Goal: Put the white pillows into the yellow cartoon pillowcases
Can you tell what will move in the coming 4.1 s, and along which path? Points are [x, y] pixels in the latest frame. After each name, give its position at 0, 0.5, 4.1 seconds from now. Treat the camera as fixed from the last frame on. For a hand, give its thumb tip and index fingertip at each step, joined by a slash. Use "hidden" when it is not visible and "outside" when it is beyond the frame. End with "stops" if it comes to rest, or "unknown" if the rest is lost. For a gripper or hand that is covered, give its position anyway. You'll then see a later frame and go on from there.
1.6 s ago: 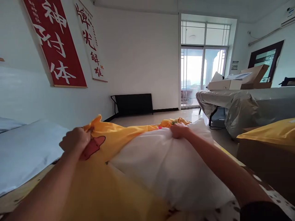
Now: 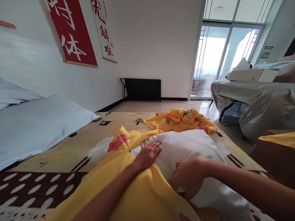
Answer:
white pillow: [191, 157] [189, 161] [170, 172]
yellow cartoon pillowcase: [127, 187] [128, 168] [139, 132]
left hand: [161, 148]/[162, 143] [159, 148]/[158, 155] [136, 139]/[137, 142]
right hand: [189, 198]/[183, 201] [159, 144]/[161, 139] [157, 152]/[154, 141]

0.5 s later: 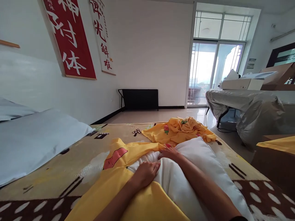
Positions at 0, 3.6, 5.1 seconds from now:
white pillow: [191, 175] [172, 189] hidden
yellow cartoon pillowcase: [127, 187] [139, 146] [147, 151]
left hand: [160, 162]/[158, 169] [136, 153]/[137, 157] [149, 197]/[152, 176]
right hand: [159, 157]/[161, 151] [159, 168]/[154, 156] [159, 184]/[150, 186]

